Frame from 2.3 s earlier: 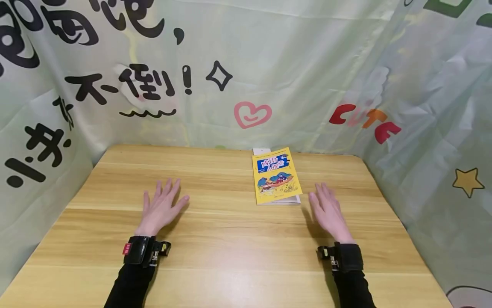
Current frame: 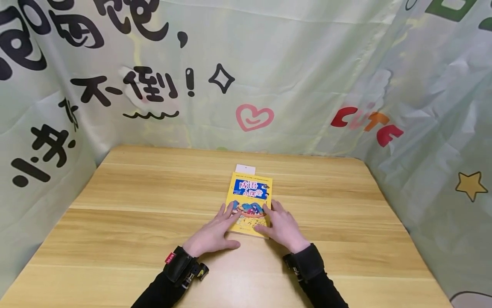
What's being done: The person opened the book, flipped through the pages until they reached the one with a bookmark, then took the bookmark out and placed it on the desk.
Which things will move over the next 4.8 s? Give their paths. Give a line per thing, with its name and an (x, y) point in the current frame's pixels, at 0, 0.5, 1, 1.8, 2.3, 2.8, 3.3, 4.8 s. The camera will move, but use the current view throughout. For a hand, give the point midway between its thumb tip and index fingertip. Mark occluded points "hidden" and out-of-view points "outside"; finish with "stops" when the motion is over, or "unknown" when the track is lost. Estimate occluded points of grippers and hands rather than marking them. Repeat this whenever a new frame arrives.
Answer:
yellow paperback book: (248, 204) (248, 206) (249, 207) (248, 207) (247, 206) (245, 207) (234, 205) (229, 203)
left hand: (244, 228) (242, 223) (244, 229) (246, 230) (243, 224) (237, 199) (218, 202) (245, 226)
right hand: (263, 217) (258, 228) (260, 235) (258, 228) (264, 215) (256, 217) (255, 227) (253, 216)

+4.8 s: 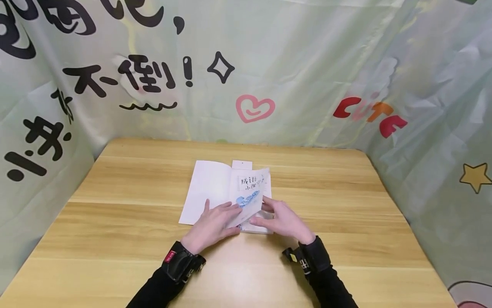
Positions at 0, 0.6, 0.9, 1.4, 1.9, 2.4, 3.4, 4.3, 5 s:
left hand: (245, 220) (231, 193) (213, 185) (224, 212) (233, 214) (238, 222) (240, 220) (217, 192) (231, 214)
right hand: (254, 210) (238, 206) (227, 222) (234, 231) (260, 225) (267, 228) (258, 208) (232, 230) (250, 228)

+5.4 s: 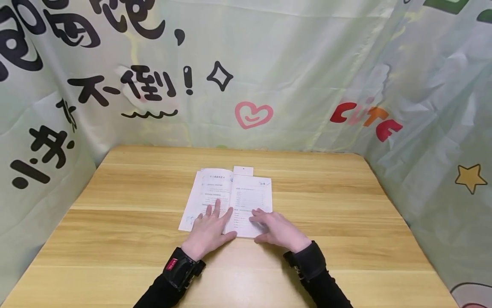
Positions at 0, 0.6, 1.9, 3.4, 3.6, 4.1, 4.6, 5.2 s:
right hand: (256, 232) (267, 235) (260, 209) (256, 232) (256, 232) (256, 233) stops

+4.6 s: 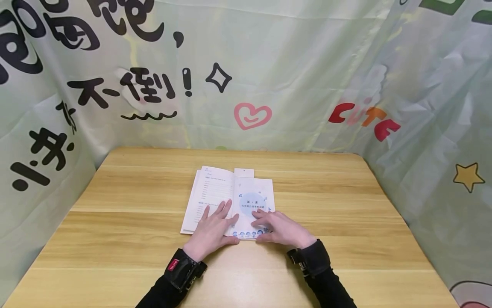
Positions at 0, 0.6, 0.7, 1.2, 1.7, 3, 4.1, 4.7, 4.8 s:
left hand: (242, 230) (242, 230) (243, 229) (244, 226) (242, 224) (243, 224) (239, 210) (226, 200) (224, 201)
right hand: (257, 235) (259, 235) (260, 234) (256, 223) (258, 207) (257, 211) (256, 212) (245, 224) (244, 227)

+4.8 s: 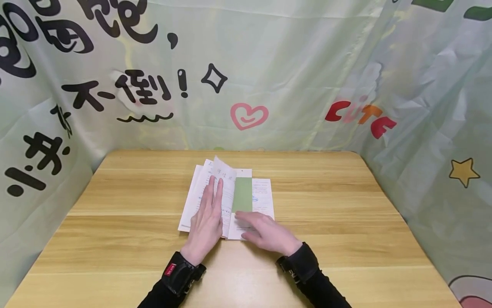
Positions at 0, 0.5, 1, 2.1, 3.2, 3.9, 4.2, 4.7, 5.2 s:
left hand: (221, 201) (227, 215) (231, 221) (236, 221) unknown

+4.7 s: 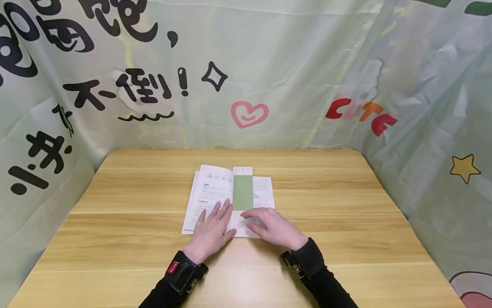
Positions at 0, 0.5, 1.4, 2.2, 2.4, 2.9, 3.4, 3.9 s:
green and white bookmark: (243, 194) (243, 194) (243, 194) (243, 194) (243, 194) (243, 194) (248, 191) (287, 180)
right hand: (248, 223) (248, 223) (244, 226) (254, 210) (256, 205) (256, 202) (263, 203) (298, 195)

